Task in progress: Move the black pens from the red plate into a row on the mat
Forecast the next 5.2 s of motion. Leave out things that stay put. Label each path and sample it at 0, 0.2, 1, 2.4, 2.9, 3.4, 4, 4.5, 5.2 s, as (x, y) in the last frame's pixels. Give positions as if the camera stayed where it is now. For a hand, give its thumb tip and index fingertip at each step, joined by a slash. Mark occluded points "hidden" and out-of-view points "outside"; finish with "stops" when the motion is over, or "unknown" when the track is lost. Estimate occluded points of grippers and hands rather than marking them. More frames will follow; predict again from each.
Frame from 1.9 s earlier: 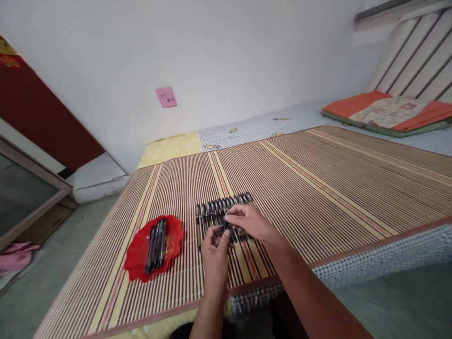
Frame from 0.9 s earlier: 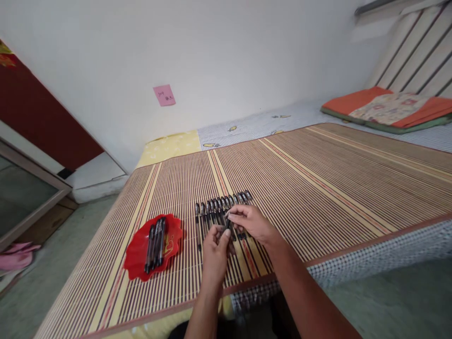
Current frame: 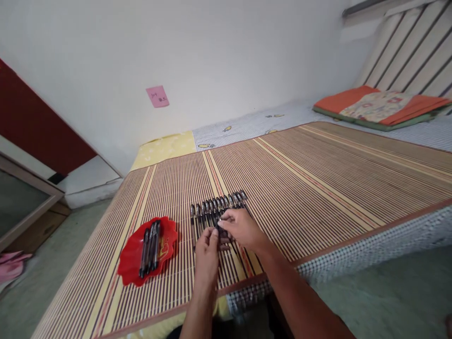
black pen: (218, 231) (221, 233) (221, 231) (224, 234) stops
left hand: (220, 227)/(221, 231) (223, 229)/(226, 234) (224, 230)/(226, 232) (229, 231)/(230, 234) (230, 232)/(230, 235) (231, 232)/(232, 235) (233, 232)/(233, 236) (233, 233)/(233, 237) (230, 231)/(231, 241)
right hand: (219, 222)/(221, 224) (219, 223)/(220, 225) (249, 202)/(255, 207) (257, 209)/(257, 211) (254, 207)/(249, 200) (255, 207)/(250, 200) (255, 208)/(249, 199) (255, 208)/(250, 201) (256, 200)/(253, 198)

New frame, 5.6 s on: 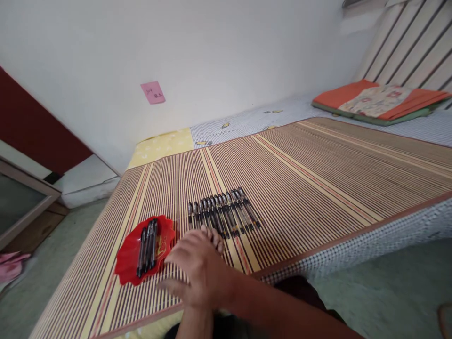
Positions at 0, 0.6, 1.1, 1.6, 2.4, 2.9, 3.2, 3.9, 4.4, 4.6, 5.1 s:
black pen: (219, 235) (211, 238) (211, 238) (211, 239) (212, 234) (139, 250) hidden hidden hidden hidden hidden
black pen: hidden hidden hidden hidden hidden hidden (144, 243) (183, 219) (221, 217) (217, 228) (215, 226)
left hand: (205, 221)/(208, 240) (211, 227)/(215, 239) (210, 225)/(210, 236) (210, 225)/(210, 236) (211, 227)/(214, 232) (142, 247)/(137, 248) (145, 250)/(139, 248) (179, 230)/(179, 226) (218, 229)/(218, 236) (219, 229)/(218, 235) (219, 230)/(213, 230)
right hand: (159, 282)/(172, 263) (241, 206)/(238, 214) (262, 207)/(260, 213) (261, 208)/(258, 215) (215, 219)/(208, 221) (220, 215)/(212, 214) (221, 214)/(214, 213) (217, 213)/(213, 212) (225, 202)/(224, 208) (241, 193)/(238, 192) (213, 212)/(218, 215)

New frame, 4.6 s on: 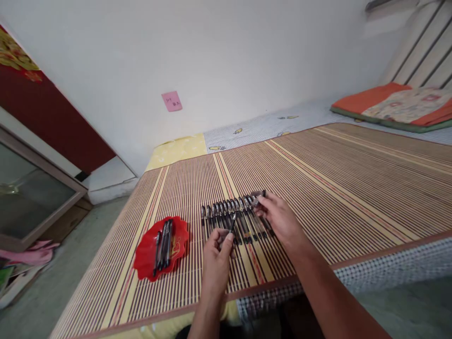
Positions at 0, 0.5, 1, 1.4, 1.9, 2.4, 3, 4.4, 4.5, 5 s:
black pen: (230, 232) (228, 230) (230, 231) (231, 232) (232, 249) (231, 252) (227, 239) (224, 244) stops
right hand: (255, 198)/(251, 197) (227, 216)/(231, 219) (229, 218)/(233, 222) (229, 220)/(234, 223) (231, 218)/(235, 222) (263, 193)/(266, 196) (225, 218)/(230, 223) (264, 200)/(259, 195) stops

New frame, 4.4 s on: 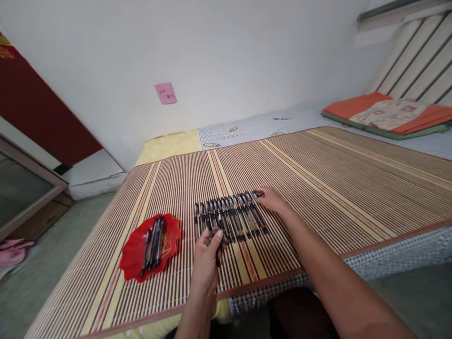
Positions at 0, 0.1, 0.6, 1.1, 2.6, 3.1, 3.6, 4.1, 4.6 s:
black pen: (218, 242) (218, 242) (220, 241) (219, 242) (235, 237) stops
left hand: (224, 230)/(220, 232) (224, 230)/(221, 232) (225, 231)/(222, 232) (225, 231)/(222, 232) (241, 239)/(241, 236) (241, 239)/(241, 238) (240, 239)/(241, 239) (242, 240)/(242, 240) (243, 241)/(244, 242)
right hand: (258, 199)/(252, 193) (257, 199)/(251, 194) (255, 199)/(250, 193) (255, 197)/(252, 190) (260, 203)/(272, 207) (261, 206)/(266, 209) (262, 213)/(263, 210) (264, 211)/(263, 210) (269, 210)/(265, 209)

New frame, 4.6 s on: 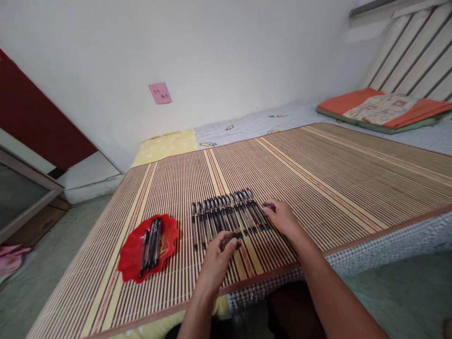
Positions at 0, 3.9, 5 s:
black pen: hidden (181, 225) (247, 214)
left hand: (239, 238)/(240, 239) (181, 234)/(180, 224) (252, 219)/(246, 218)
right hand: (265, 207)/(261, 206) (265, 276)/(260, 279) (253, 201)/(253, 206)

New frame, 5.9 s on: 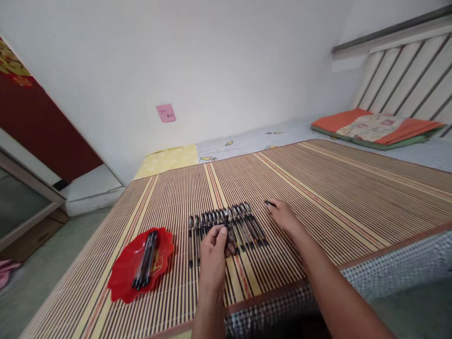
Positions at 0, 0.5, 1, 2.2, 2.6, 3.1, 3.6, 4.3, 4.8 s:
black pen: (226, 229) (222, 229) (221, 230) (223, 231) (224, 231) (234, 232) (237, 234) (240, 249) (224, 242)
left hand: (226, 227)/(228, 234) (224, 225)/(226, 232) (224, 226)/(226, 234) (225, 227)/(227, 235) (227, 228)/(229, 236) (239, 234)/(230, 233) (241, 232)/(237, 241) (244, 236)/(242, 249) (220, 226)/(225, 231)
right hand: (268, 205)/(262, 202) (258, 201)/(258, 201) (258, 207)/(257, 204) (254, 204)/(252, 204) (253, 199)/(250, 199) (235, 218)/(235, 220) (239, 218)/(238, 220) (254, 206)/(253, 206) (256, 203)/(256, 204)

